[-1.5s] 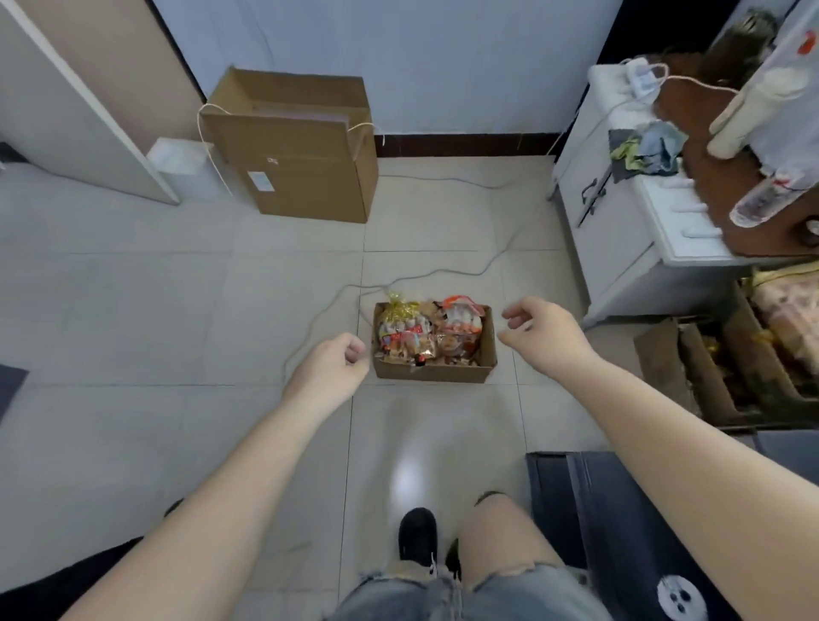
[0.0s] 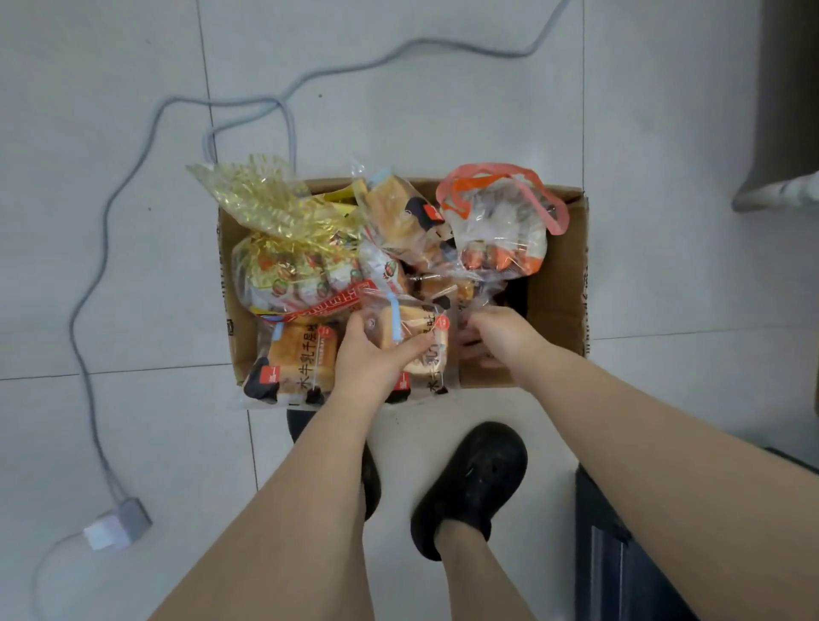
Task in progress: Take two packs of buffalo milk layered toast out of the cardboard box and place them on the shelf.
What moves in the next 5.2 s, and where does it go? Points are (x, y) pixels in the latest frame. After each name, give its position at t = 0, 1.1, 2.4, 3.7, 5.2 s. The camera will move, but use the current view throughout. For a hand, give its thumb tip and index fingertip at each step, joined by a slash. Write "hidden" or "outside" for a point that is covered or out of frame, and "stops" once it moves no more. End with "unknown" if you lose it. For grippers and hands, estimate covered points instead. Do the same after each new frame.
clear pack of layered toast: (412, 343) (709, 301) hidden hidden hidden

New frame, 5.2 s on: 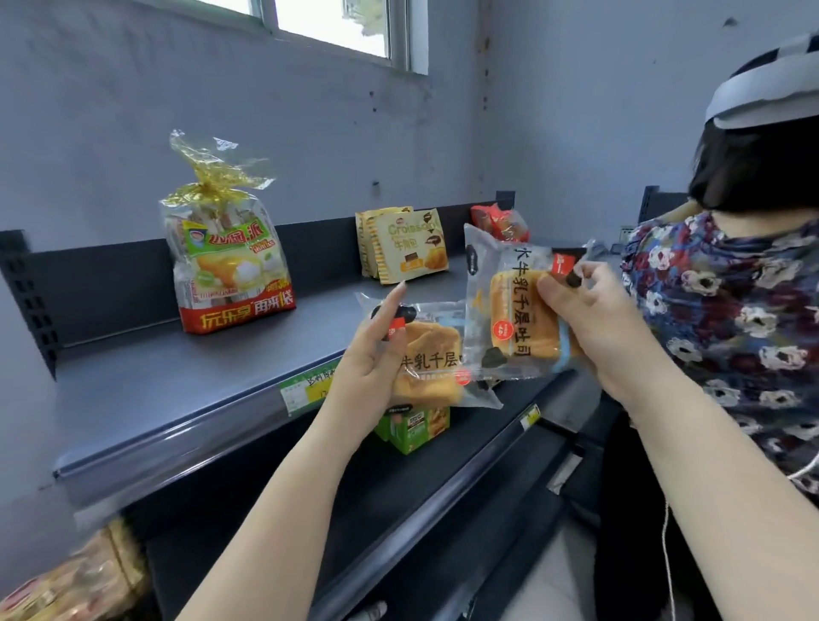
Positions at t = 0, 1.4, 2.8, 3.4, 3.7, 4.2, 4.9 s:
clear pack of layered toast: (429, 359) (548, 232) (587, 195) (581, 187) (562, 179) (547, 178) (565, 180)
clear pack of layered toast: (522, 311) (562, 266) (585, 209) (577, 211) (575, 195) (561, 188) (549, 196)
left hand: (407, 324)/(410, 279) (523, 255)/(511, 244) (531, 208)/(531, 200) (579, 212)/(547, 189) (578, 195)/(542, 177) (556, 181)/(545, 182) (553, 195)/(529, 203)
right hand: (541, 277)/(554, 266) (550, 276)/(583, 259) (590, 208)/(585, 204) (571, 214)/(572, 208) (567, 201)/(569, 190) (560, 190)/(554, 183) (546, 202)/(543, 196)

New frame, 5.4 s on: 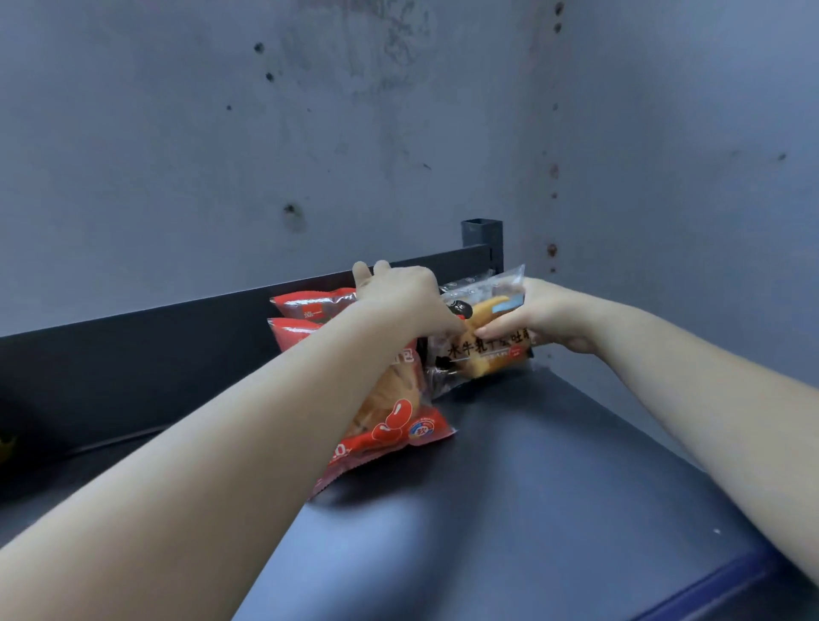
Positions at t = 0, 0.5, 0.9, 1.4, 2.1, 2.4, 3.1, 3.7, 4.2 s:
clear pack of layered toast: (458, 292) (455, 314) (455, 314) hidden hidden hidden hidden hidden hidden
left hand: (467, 316)/(425, 319) (471, 320)/(427, 281) (418, 268)/(393, 254) outside unknown
right hand: (470, 340)/(473, 297) (479, 326)/(518, 274) (451, 266)/(479, 186) outside unknown

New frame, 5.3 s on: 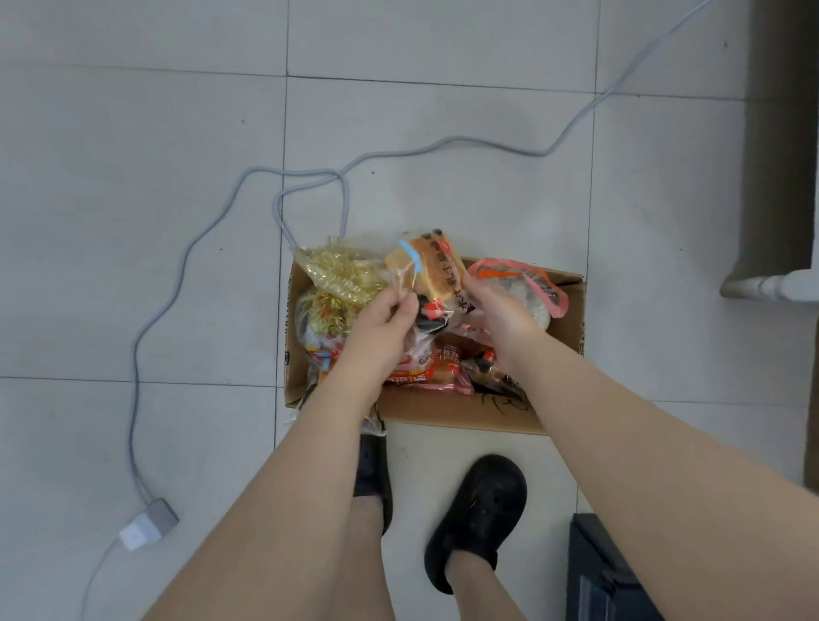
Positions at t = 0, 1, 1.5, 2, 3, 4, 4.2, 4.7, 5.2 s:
clear pack of layered toast: (429, 275) (402, 311) (406, 305) hidden hidden hidden hidden hidden hidden
clear pack of layered toast: hidden (352, 390) (330, 399) hidden hidden hidden hidden hidden hidden
left hand: (415, 297)/(429, 309) (345, 384)/(327, 399) (279, 401)/(278, 412) unknown
right hand: (456, 277)/(452, 284) (424, 307)/(423, 305) (428, 304)/(420, 303) unknown

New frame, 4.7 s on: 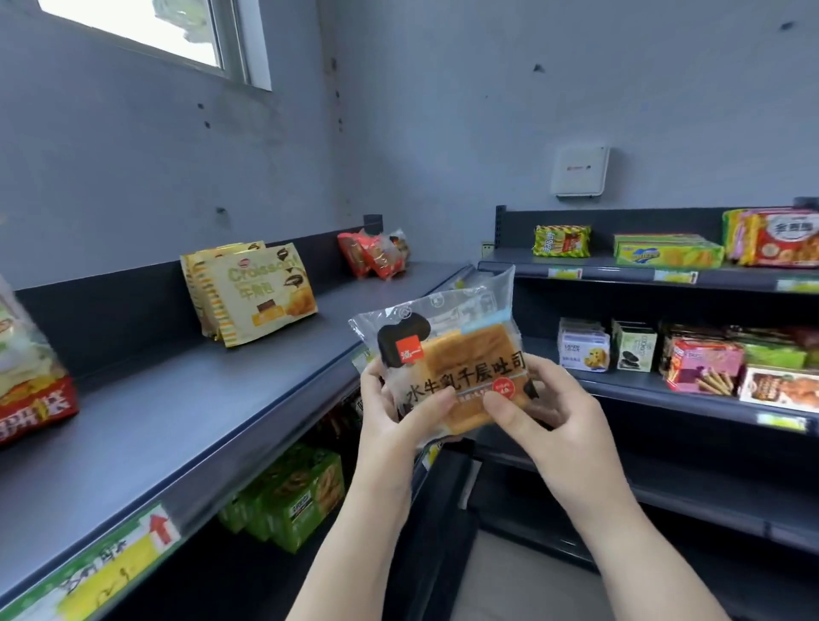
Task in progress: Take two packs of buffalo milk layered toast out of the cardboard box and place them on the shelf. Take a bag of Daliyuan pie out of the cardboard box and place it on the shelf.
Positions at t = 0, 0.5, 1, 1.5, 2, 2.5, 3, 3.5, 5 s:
clear pack of layered toast: (454, 365) (516, 288) (494, 246) (456, 231) (436, 243) (434, 246) (448, 239) hidden hidden
left hand: (458, 403)/(416, 348) (503, 283)/(458, 265) (475, 244)/(461, 239) (449, 227)/(420, 226) (428, 234)/(404, 241) (426, 243)/(407, 244) (403, 268)/(389, 276) (405, 517)/(396, 548) unknown
right hand: (479, 399)/(490, 350) (516, 295)/(518, 278) (499, 246)/(488, 243) (456, 234)/(453, 229) (435, 246)/(423, 235) (429, 249)/(425, 226) (421, 269)/(414, 266) (418, 464)/(400, 472) unknown

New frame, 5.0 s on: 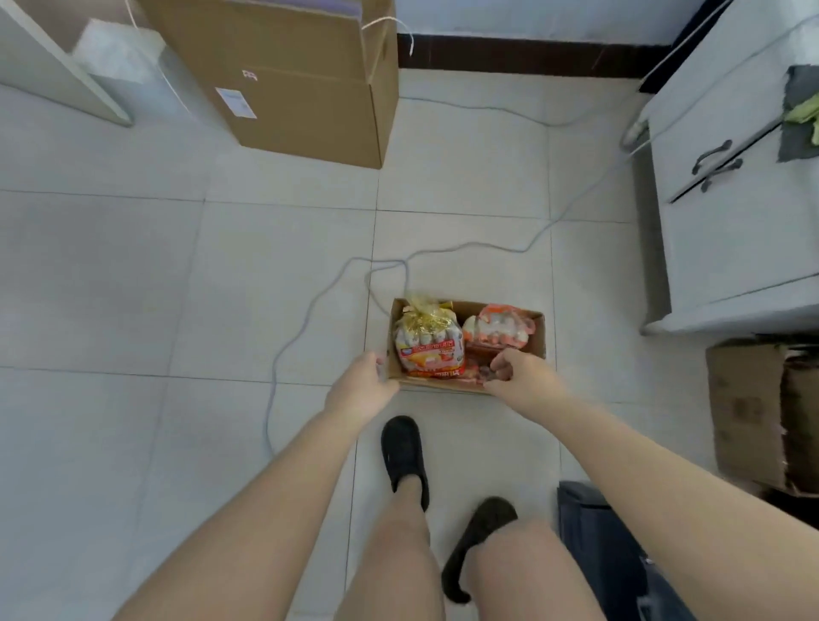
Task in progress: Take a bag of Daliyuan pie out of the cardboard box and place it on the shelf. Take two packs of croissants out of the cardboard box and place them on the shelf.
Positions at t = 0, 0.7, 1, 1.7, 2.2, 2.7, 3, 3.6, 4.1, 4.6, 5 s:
red Daliyuan pie bag with gold top: (429, 341) (426, 329) (431, 326) outside hidden hidden hidden hidden hidden hidden hidden
left hand: (395, 381)/(383, 359) (420, 348)/(398, 338) (421, 341)/(404, 331) (490, 24)/outside unknown
right hand: (484, 382)/(488, 367) (431, 342)/(454, 317) (442, 348)/(451, 319) outside unknown

